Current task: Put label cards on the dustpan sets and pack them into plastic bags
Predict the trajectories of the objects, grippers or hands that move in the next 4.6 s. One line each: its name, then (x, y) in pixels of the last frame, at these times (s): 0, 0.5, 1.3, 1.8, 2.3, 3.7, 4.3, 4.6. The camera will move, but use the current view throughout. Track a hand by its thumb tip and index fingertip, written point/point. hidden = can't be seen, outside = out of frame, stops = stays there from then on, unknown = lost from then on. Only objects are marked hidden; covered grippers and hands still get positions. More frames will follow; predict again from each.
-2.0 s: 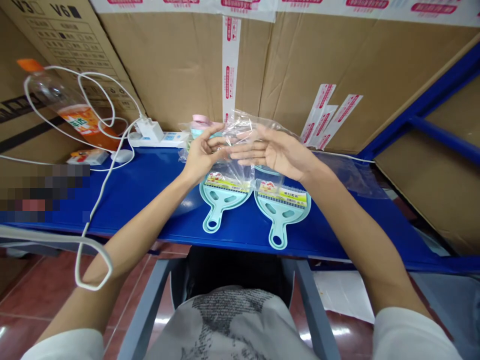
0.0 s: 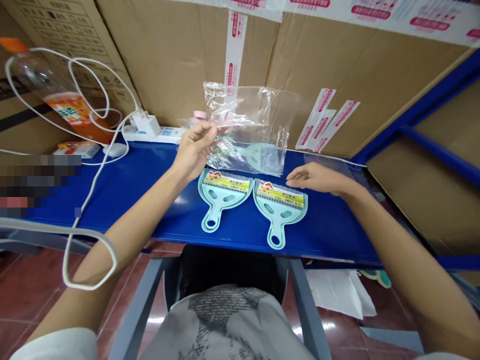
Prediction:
mint dustpan set with label card: (280, 206) (287, 212) (284, 219) (296, 232) (296, 220) (275, 164) (269, 159) (269, 157)
clear plastic bag: (249, 129) (248, 131) (246, 131) (246, 132) (247, 134) (253, 145) (255, 146) (257, 153)
left hand: (221, 129)/(216, 136) (222, 131)/(216, 136) (220, 130)/(216, 135) (220, 129)/(214, 136) (221, 131)/(215, 137) (238, 147)/(229, 134) (239, 146)/(232, 136) (233, 139)/(230, 146)
right hand: (285, 184)/(286, 182) (300, 213)/(297, 202) (309, 273)/(302, 258) (335, 257)/(335, 243) (308, 216)/(310, 214) (283, 164)/(297, 158) (281, 156)/(288, 151) (284, 149)/(296, 139)

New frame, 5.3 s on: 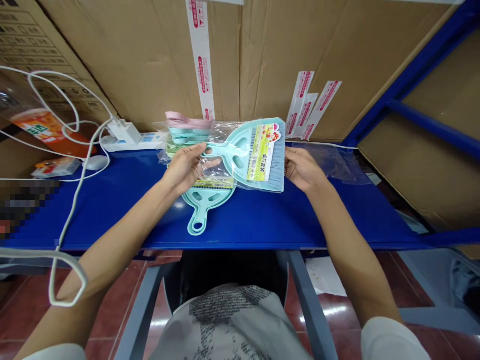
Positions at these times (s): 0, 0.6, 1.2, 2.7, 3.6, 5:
mint dustpan set with label card: (250, 155) (250, 153) (245, 154) (261, 196) (261, 213) (276, 224)
clear plastic bag: (241, 155) (242, 154) (243, 154) (267, 194) (259, 214) (270, 220)
left hand: (209, 144)/(206, 149) (207, 144)/(205, 148) (206, 137)/(204, 146) (226, 155)/(229, 159) (244, 178)/(242, 182) (247, 201)/(262, 203)
right hand: (274, 144)/(271, 149) (274, 145)/(263, 139) (276, 153)/(269, 147) (268, 182)/(261, 166) (280, 190)/(289, 187) (280, 215)/(271, 199)

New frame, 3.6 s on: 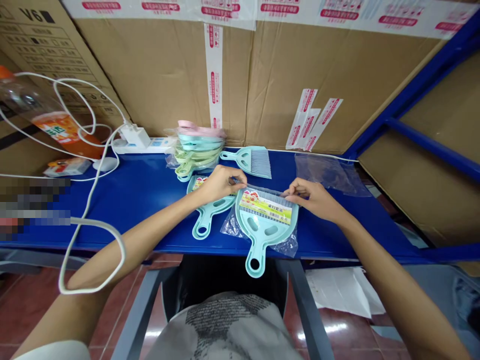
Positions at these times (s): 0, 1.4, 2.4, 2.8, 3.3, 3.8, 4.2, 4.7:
mint dustpan set with label card: (264, 220) (279, 232) (276, 224) (274, 223) (257, 156) (249, 155) (245, 158) (245, 158)
mint dustpan set without label: (251, 160) (251, 160) (253, 161) (252, 144) (342, 195) (279, 202) (272, 203) (271, 207)
clear plastic bag: (263, 221) (273, 227) (277, 220) (274, 218) (257, 157) (249, 155) (245, 158) (245, 158)
left hand: (248, 185)/(246, 188) (250, 207)/(264, 210) (293, 304)/(294, 286) (291, 275)/(293, 261) (265, 191)/(272, 184) (251, 173)/(252, 177) (255, 182)/(248, 176) (256, 188)/(255, 188)
right hand: (283, 198)/(291, 195) (282, 223)/(273, 207) (235, 166)/(230, 155) (254, 149)/(239, 140) (342, 211)/(326, 193) (285, 225)/(275, 229) (277, 225)/(263, 228) (317, 191)/(300, 182)

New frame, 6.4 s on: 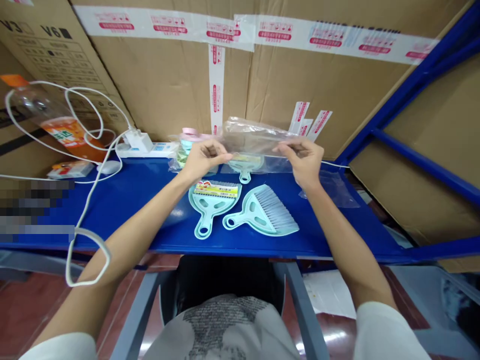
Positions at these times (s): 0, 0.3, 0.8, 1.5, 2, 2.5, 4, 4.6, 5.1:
mint dustpan set without label: (265, 212) (265, 212) (265, 212) (265, 212) (268, 212) (264, 216) (268, 239) (267, 244) (230, 149)
clear plastic bag: (259, 143) (250, 148) (262, 169) (273, 180) (295, 154) (313, 143) (307, 147) (306, 147) (299, 148)
left hand: (236, 158)/(225, 156) (229, 157)/(224, 158) (240, 192)/(248, 196) (239, 191)/(248, 197) (254, 219)/(255, 215) (259, 221)/(271, 200) (275, 252)/(261, 210) (275, 245)/(263, 219) (222, 145)/(211, 137)
right hand: (278, 147)/(279, 151) (277, 153)/(278, 154) (293, 147)/(279, 155) (280, 170)/(276, 176) (316, 152)/(307, 153) (338, 146)/(328, 149) (330, 149)/(321, 152) (328, 149)/(320, 152) (324, 151)/(316, 156)

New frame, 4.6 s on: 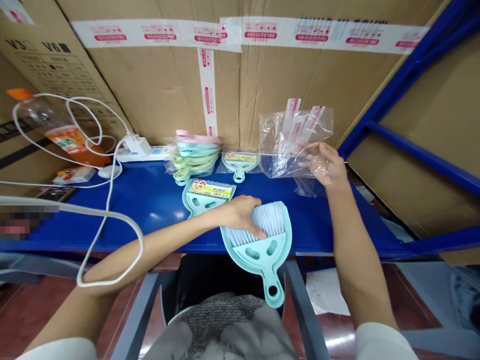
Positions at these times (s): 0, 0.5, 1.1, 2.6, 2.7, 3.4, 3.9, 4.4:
mint dustpan set without label: (260, 241) (221, 148) (224, 157) (233, 159) (234, 161) (242, 152) (247, 145) (253, 151)
clear plastic bag: (295, 143) (289, 144) (260, 146) (238, 157) (237, 160) (233, 151) (241, 145) (243, 151)
left hand: (267, 241)/(257, 216) (212, 144)/(203, 138) (215, 154)/(204, 152) (214, 154)/(211, 152) (213, 153)/(209, 150) (208, 146)/(210, 153) (218, 161)/(211, 161) (215, 151)/(218, 147)
right hand: (318, 144)/(311, 147) (313, 146)/(307, 152) (269, 162)/(283, 148) (263, 163)/(263, 161) (265, 161)/(266, 159) (272, 156)/(272, 156) (277, 153)/(279, 153) (280, 153)/(286, 156)

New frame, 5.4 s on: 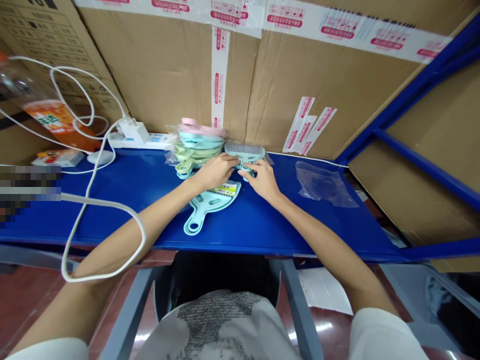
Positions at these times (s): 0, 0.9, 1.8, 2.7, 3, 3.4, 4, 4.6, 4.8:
mint dustpan set with label card: (212, 198) (212, 198) (222, 205) (229, 204) (227, 205) (226, 205) (215, 214) (208, 234) (206, 243)
clear plastic bag: (325, 185) (321, 184) (298, 185) (299, 180) (298, 181) (296, 181) (294, 183) stops
left hand: (231, 169)/(243, 164) (223, 171)/(231, 170) (226, 205)/(242, 185) (222, 199)/(238, 203) (229, 197)/(239, 194) (228, 193)/(236, 196) (220, 207)/(226, 191) (213, 223)/(212, 205) (209, 229)/(211, 209)
right hand: (239, 171)/(241, 163) (298, 174)/(301, 167) (283, 179)/(289, 170) (291, 172)/(286, 173) (290, 172)/(286, 174) (289, 172)/(286, 175) (287, 173)/(283, 176) stops

